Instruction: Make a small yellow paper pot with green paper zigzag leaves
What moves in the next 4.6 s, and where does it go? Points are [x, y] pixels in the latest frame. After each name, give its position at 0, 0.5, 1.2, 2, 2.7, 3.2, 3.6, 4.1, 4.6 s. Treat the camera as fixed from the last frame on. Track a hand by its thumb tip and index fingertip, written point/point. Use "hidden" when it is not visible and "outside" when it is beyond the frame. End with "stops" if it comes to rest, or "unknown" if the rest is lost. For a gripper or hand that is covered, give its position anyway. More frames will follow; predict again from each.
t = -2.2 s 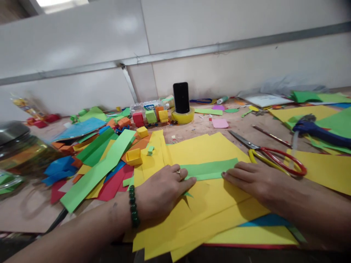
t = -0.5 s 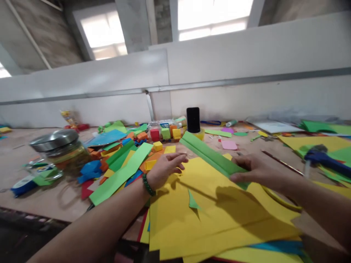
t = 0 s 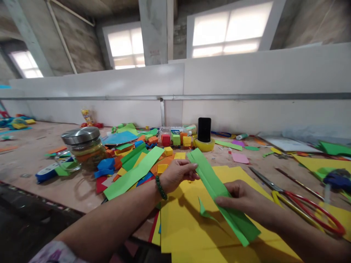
folded green paper strip: [221, 196] [220, 192] [229, 187] [220, 192] [208, 178] [212, 180] [213, 186] [218, 193] [217, 194]
left hand: [200, 165]/[194, 172] [216, 182]/[206, 191] [200, 173]/[195, 174] [214, 178]/[206, 190] [216, 183]/[210, 191] [212, 178]/[207, 181] [215, 183]/[204, 190] [213, 177]/[206, 185] [209, 170]/[205, 184]
right hand: [215, 200]/[219, 210] [212, 199]/[218, 205] [239, 204]/[244, 210] [215, 202]/[225, 211] [213, 197]/[217, 206] [217, 190]/[224, 198] [217, 194]/[227, 203] [215, 197]/[225, 210] [212, 194]/[224, 207]

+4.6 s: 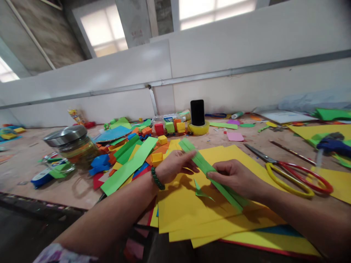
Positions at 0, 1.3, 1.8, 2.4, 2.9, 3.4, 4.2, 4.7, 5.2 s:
folded green paper strip: [211, 174] [198, 161] [201, 155] [192, 148] [189, 146] [202, 138] [188, 133] [193, 136] [200, 140]
red and yellow scissors: [285, 170] [285, 170] [285, 170] [285, 170] [285, 170] [282, 171] [330, 168] [317, 192] [305, 213]
left hand: [201, 152]/[200, 166] [179, 137]/[177, 144] [180, 136]/[181, 145] [203, 156]/[201, 163] [208, 163]/[206, 167] [224, 153]/[219, 154] [213, 149]/[213, 149] [220, 153]/[219, 155] [224, 159]/[226, 160]
right hand: [206, 175]/[218, 185] [205, 177]/[217, 187] [207, 170]/[213, 181] [206, 169]/[217, 181] [207, 167]/[216, 178] [284, 167]/[284, 172] [309, 176]/[280, 143] unknown

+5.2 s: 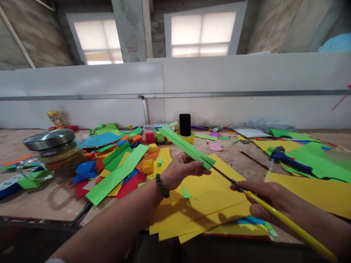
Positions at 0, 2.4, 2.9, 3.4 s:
folded green paper strip: [187, 148] [193, 149] [197, 154] [196, 155]
red and yellow scissors: [257, 199] [246, 201] [248, 205] [248, 205]
right hand: [245, 206]/[230, 186] [235, 205]/[227, 192] [239, 212]/[228, 192] [234, 209]/[229, 197]

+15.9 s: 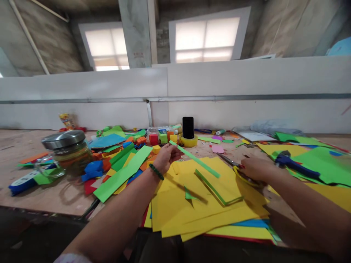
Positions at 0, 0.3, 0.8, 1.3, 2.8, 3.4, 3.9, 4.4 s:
folded green paper strip: [195, 159] [187, 158] [185, 180] [194, 174] [202, 173] [199, 183] [192, 182] [195, 183]
green paper offcut: [218, 191] [215, 194] [258, 166] stops
left hand: [178, 145]/[176, 146] [175, 143]/[172, 143] [196, 155]/[201, 160] [207, 166]/[203, 171] [187, 175]/[191, 174] [181, 181]/[183, 184] [183, 177]/[186, 176] [188, 191]/[184, 190]
right hand: [235, 165]/[242, 168] [210, 190]/[221, 194] [210, 146]/[202, 146] [212, 156]/[208, 153] [217, 172]/[223, 173] [211, 177]/[209, 175] [203, 184]/[201, 189] [207, 183]/[207, 190]

